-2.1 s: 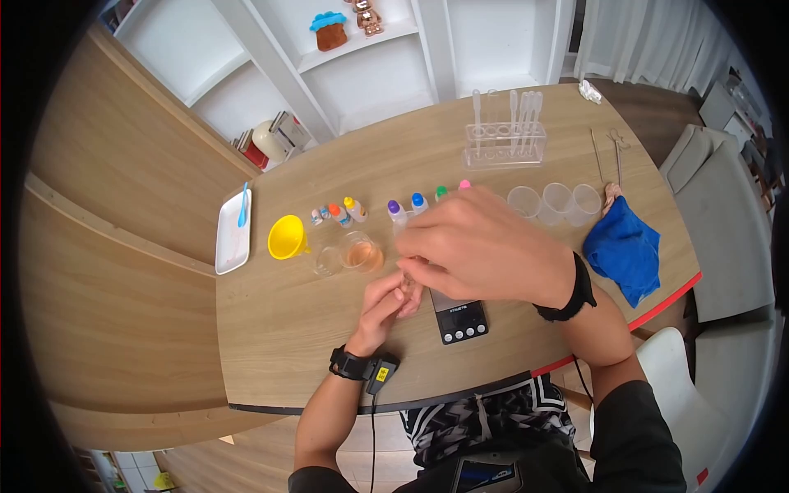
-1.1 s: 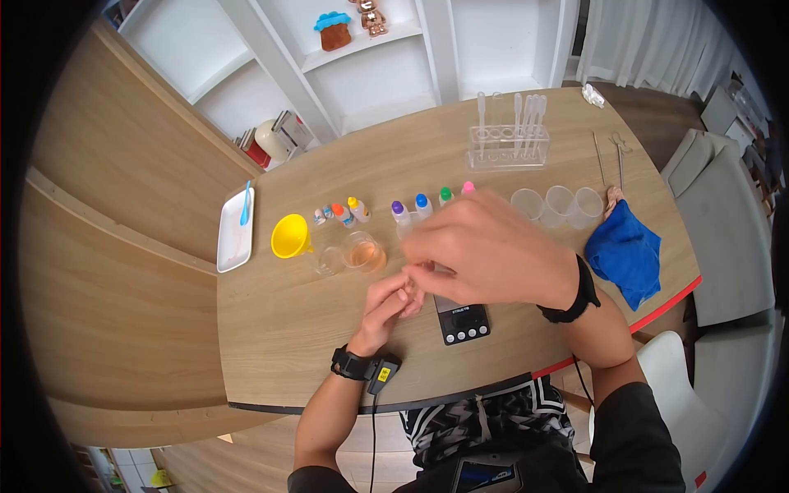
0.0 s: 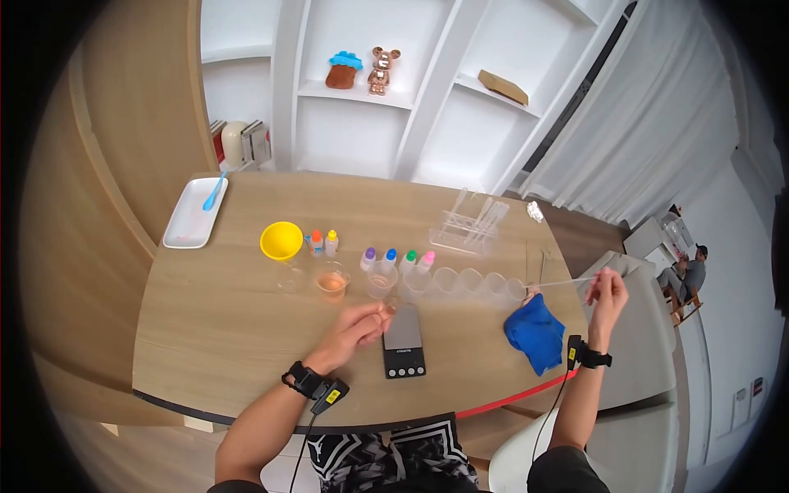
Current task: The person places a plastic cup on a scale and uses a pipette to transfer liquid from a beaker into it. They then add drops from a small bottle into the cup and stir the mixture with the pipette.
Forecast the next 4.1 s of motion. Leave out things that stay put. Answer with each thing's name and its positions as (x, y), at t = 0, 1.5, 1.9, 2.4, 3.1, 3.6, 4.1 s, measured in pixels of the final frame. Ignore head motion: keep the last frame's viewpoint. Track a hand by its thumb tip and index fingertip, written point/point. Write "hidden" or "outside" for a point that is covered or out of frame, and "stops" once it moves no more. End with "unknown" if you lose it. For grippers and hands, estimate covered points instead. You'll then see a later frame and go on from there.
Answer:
clear plastic pipette: (565, 282) (541, 289) stops
clear plastic cup: (417, 281) (417, 281) (429, 283) (412, 320) stops
left hand: (382, 318)/(387, 326) (380, 321)/(382, 324) (379, 316)/(383, 322) (379, 317)/(374, 323) (373, 322)/(369, 324) (376, 319)/(374, 317) (387, 315)/(390, 303)
right hand: (607, 268)/(596, 275) (419, 304)/(418, 266) (430, 300)/(426, 265) (418, 339)/(412, 293) (422, 338)/(421, 300) stops

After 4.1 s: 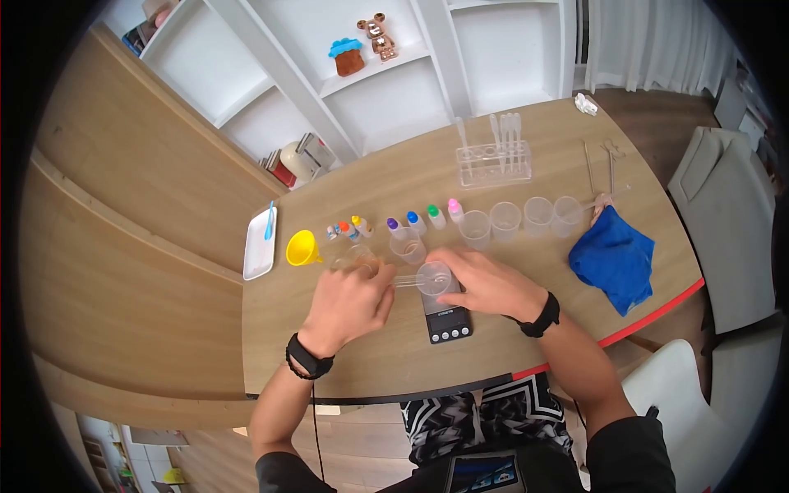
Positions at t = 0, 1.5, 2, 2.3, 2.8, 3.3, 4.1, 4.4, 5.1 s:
clear test tube: (402, 281) (368, 279) hidden hidden hidden (336, 292) stops
left hand: (388, 287)/(386, 275) (373, 298)/(379, 305) (367, 299)/(364, 309) (364, 301)/(360, 313) (366, 301)/(362, 311) (362, 300)/(356, 309) stops
right hand: (443, 299)/(435, 261) (441, 298)/(428, 260) (435, 304)/(425, 285) (437, 347)/(427, 340) (449, 339)/(446, 330) (455, 348)/(442, 335) (459, 316)/(490, 311) (464, 322)/(481, 316) (461, 335)/(460, 333)

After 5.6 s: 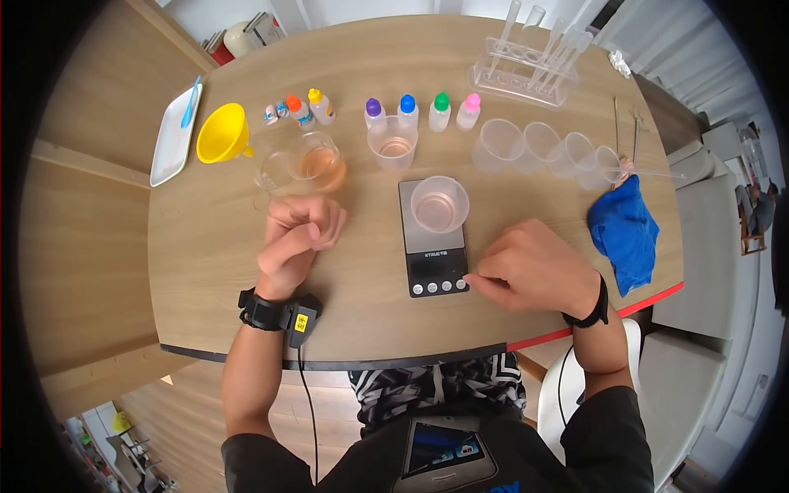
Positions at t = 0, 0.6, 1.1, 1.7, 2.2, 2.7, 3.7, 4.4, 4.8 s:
clear test tube: (268, 205) (268, 209) hidden hidden hidden hidden hidden (535, 217) (520, 206)
clear plastic cup: (439, 205) (439, 205) (439, 205) (433, 215) (449, 141) (445, 146) (460, 145) stops
left hand: (317, 232)/(301, 240) (319, 235)/(302, 243) (322, 235)/(304, 246) (328, 241)/(311, 250) (329, 244)/(317, 253) (337, 243)/(326, 250) (293, 225)/(291, 180) (337, 177)/(314, 137) (363, 189)/(337, 121)
right hand: (478, 280)/(507, 281) (472, 283)/(503, 283) (478, 267)/(512, 266) (441, 250)/(393, 208) (442, 161)/(422, 118) (440, 169)/(429, 132) (571, 182)/(551, 182) (534, 201)/(528, 192) (519, 219)/(514, 201)

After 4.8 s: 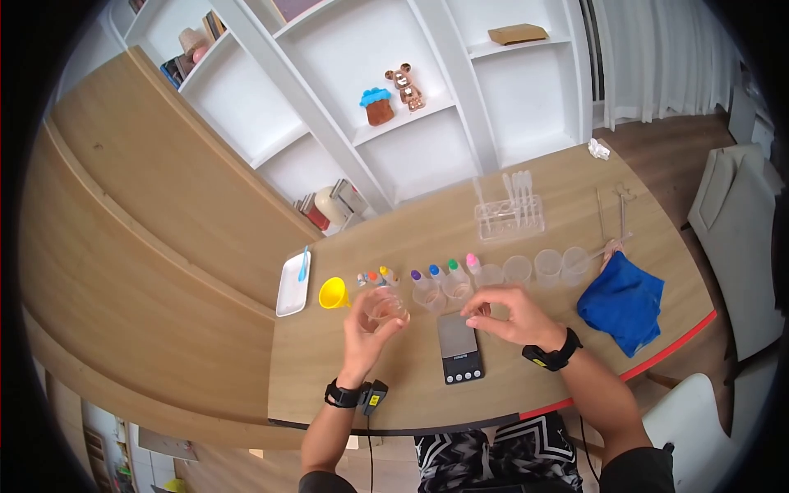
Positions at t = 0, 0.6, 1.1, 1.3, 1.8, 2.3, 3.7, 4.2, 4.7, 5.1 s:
glass beaker of orange liquid: (386, 309) (423, 306) (427, 306) (427, 306) (428, 305) (429, 305) (428, 307) (428, 307) (428, 307) (399, 308)
left hand: (401, 320)/(386, 290) (440, 329)/(425, 283) (440, 328)/(428, 278) (440, 328)/(429, 276) (437, 328)/(432, 274) (437, 328)/(433, 274) (437, 329)/(433, 273) (436, 330)/(434, 274) (437, 329)/(434, 275) (418, 326)/(406, 290)

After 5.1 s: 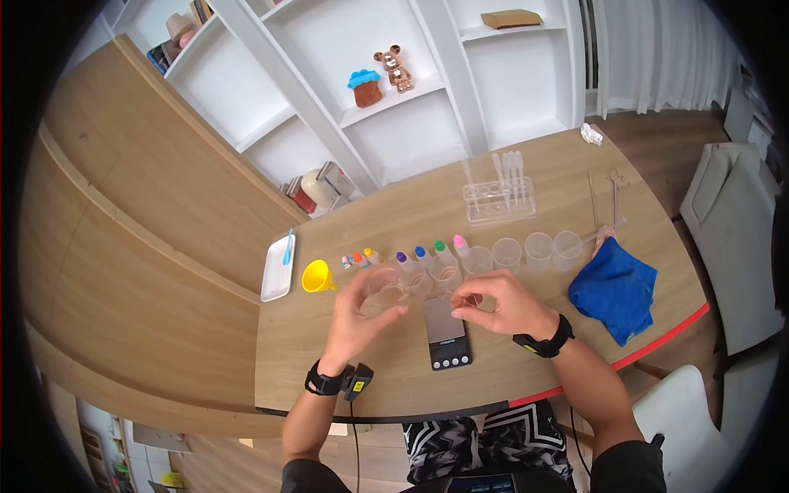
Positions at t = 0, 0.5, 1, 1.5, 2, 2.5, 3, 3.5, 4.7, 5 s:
clear test tube: (452, 299) (452, 301) (457, 303) (450, 311) (422, 317) (364, 315) (361, 312) (360, 308) (371, 316) (370, 316)
dropper bottle with blue collar: (424, 260) (424, 260) (424, 260) (424, 260) (424, 260) (424, 260) (423, 260) (395, 304) (400, 321) (399, 318)
blue bottle cap: (419, 251) (419, 251) (419, 251) (419, 251) (419, 251) (419, 251) (416, 252) (386, 284) (375, 312) (372, 304)
left hand: (403, 311)/(390, 273) (390, 306)/(377, 282) (389, 313)/(371, 278) (411, 348)/(410, 309) (417, 333)/(424, 337) (368, 327)/(371, 331) (367, 323)/(371, 328) (383, 321)/(382, 302) (396, 327)/(399, 312) (397, 324)/(399, 309)
right hand: (457, 316)/(457, 306) (457, 314)/(459, 306) (457, 315)/(459, 308) (452, 325)/(451, 316) (447, 314)/(436, 288) (410, 248)/(400, 240) (416, 254)/(408, 251) (375, 294)/(386, 280) (380, 321)/(375, 310) (377, 310)/(382, 299)

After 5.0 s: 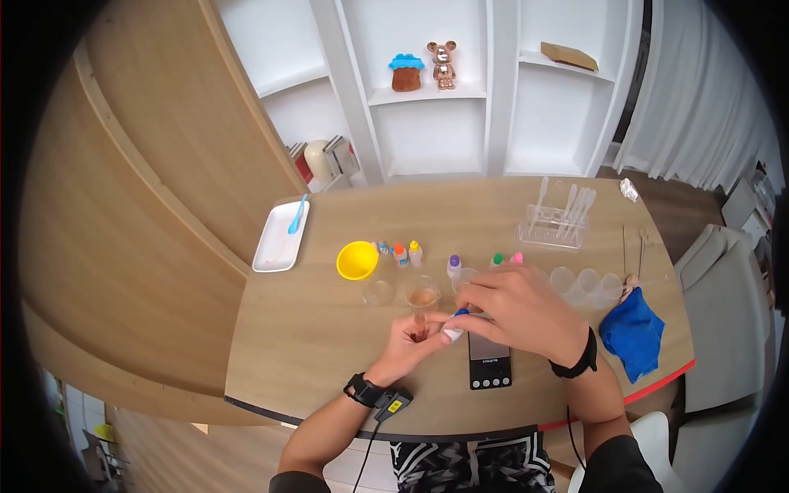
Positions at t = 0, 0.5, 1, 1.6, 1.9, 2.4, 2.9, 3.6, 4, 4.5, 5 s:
clear test tube: (419, 322) (421, 321) (428, 323) (429, 324) (431, 324) (431, 325) (451, 333) (461, 336) (455, 333) (445, 338) (446, 328)
dropper bottle with blue collar: (454, 329) (455, 329) (461, 330) (470, 324) (471, 325) (486, 316) (495, 320) (493, 326) (492, 323) (491, 346) (478, 336)
blue bottle cap: (462, 314) (464, 312) (496, 293) (545, 350) (541, 352) (534, 355) (525, 359) stops
left hand: (450, 336)/(456, 319) (451, 336)/(457, 320) (456, 339)/(463, 325) (456, 337)/(457, 332) (456, 337)/(454, 338) (450, 337)/(461, 334) (449, 338)/(458, 360) (452, 342)/(459, 362) (451, 342)/(459, 361) (460, 360)/(468, 345) (462, 351)/(469, 333)
right hand: (463, 321)/(470, 309) (465, 322)/(471, 311) (505, 298)/(495, 289) (553, 355)/(549, 344) (517, 351)/(515, 328) (474, 337)/(472, 310) (491, 339)/(476, 312) (499, 340)/(475, 320) (492, 340)/(477, 318) (486, 362)/(486, 336) (539, 347)/(536, 322)

